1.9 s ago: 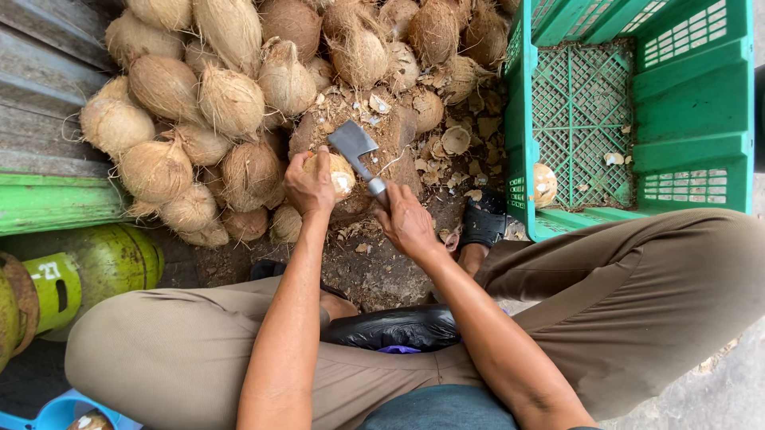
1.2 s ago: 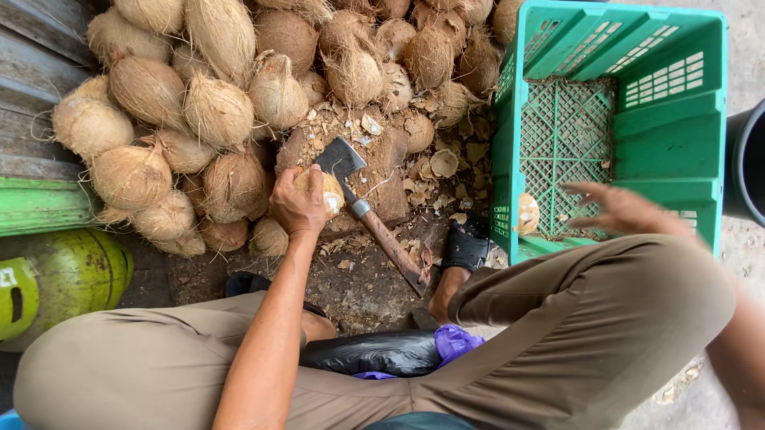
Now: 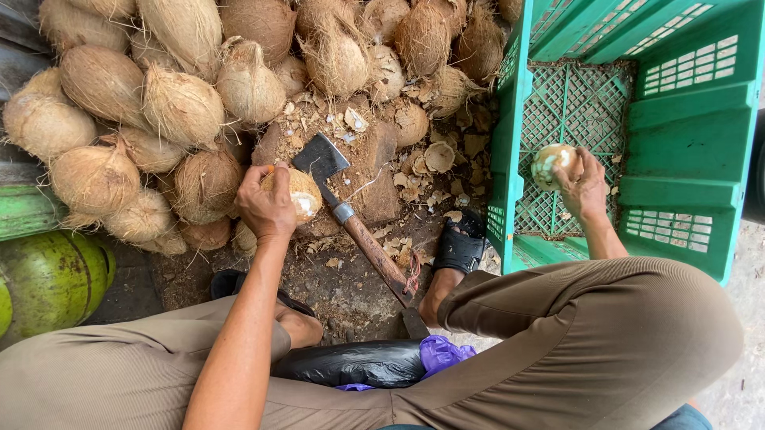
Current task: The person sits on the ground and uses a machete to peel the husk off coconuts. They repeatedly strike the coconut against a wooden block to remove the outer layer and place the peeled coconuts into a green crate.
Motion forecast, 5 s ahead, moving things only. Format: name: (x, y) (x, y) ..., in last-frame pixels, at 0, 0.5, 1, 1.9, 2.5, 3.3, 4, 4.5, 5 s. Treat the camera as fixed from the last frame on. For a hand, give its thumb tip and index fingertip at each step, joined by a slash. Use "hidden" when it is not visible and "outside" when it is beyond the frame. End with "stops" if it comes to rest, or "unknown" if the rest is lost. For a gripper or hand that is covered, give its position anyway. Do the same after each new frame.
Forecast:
wooden-handled hatchet (machete): (342, 213) (342, 213) (342, 213) (342, 206) (356, 245) (358, 249) (351, 247) (366, 239) (358, 240)
partly shelled coconut: (295, 196) (296, 195) (297, 196) (297, 201) (310, 197) (312, 207) stops
peeled coconut with white spots: (555, 166) (557, 158) (550, 173) (489, 195) stops
left hand: (279, 162)/(278, 179) (278, 161)/(277, 178) (282, 162)/(280, 177) (300, 181)/(281, 178) (291, 168)/(299, 178) (286, 173)/(303, 195) (292, 172)/(304, 191) (295, 177)/(305, 195) (294, 175)/(306, 186)
right hand: (554, 169)/(585, 148) (541, 174)/(588, 142) (547, 181)/(598, 134) (347, 226)/(352, 186) (342, 257)/(352, 258) (340, 256)/(349, 260) (341, 251)/(341, 260) (347, 250)/(354, 263) (343, 252)/(354, 268)

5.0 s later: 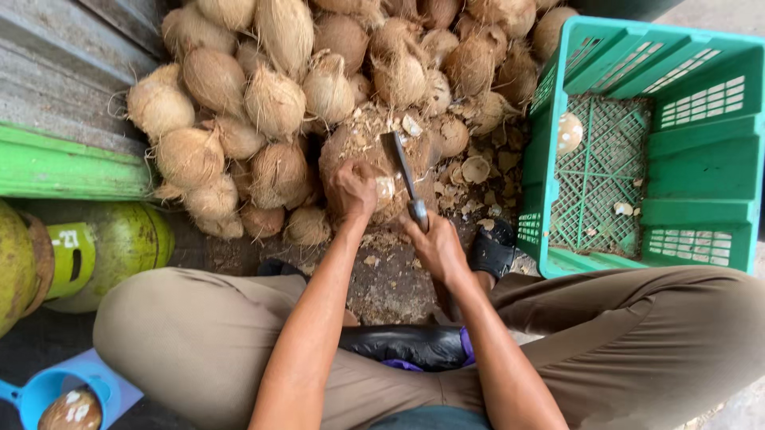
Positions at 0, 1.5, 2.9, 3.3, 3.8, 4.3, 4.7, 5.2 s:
wooden-handled hatchet (machete): (417, 210) (406, 214) (413, 218) (409, 210) (413, 216) (409, 226) (410, 211) (419, 219)
left hand: (359, 160)/(366, 171) (358, 158)/(357, 174) (359, 162)/(358, 173) (360, 166)/(360, 175) (364, 166)/(362, 174) (361, 166)/(358, 172) (364, 161)/(362, 169) (343, 162)/(349, 171)
right hand: (404, 219)/(411, 236) (395, 221)/(403, 231) (396, 223)/(402, 222) (397, 226)/(404, 241) (398, 226)/(404, 242) (393, 220)/(401, 228) (394, 221)/(405, 231) (406, 219)/(416, 240)

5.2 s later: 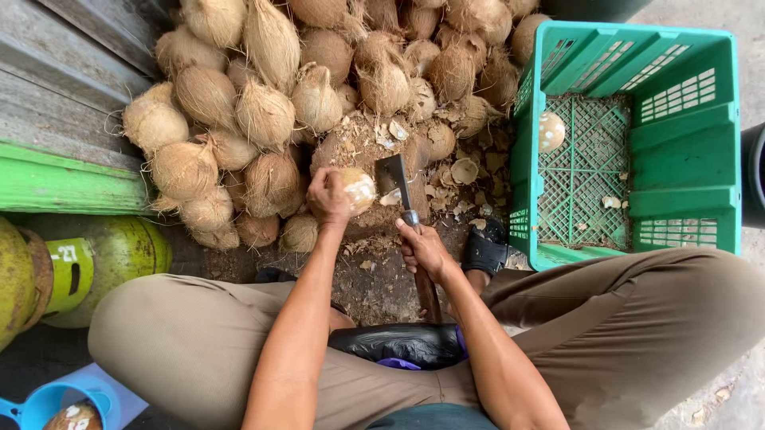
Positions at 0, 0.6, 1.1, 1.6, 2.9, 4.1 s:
left hand: (334, 166)/(340, 174) (350, 167)/(345, 178) (346, 159)/(350, 177) (345, 157)/(352, 172) (340, 168)/(344, 181) (339, 164)/(342, 177)
right hand: (396, 218)/(407, 238) (397, 220)/(407, 235) (397, 214)/(404, 231) (385, 213)/(388, 217) (395, 215)/(403, 234) (386, 215)/(394, 232)

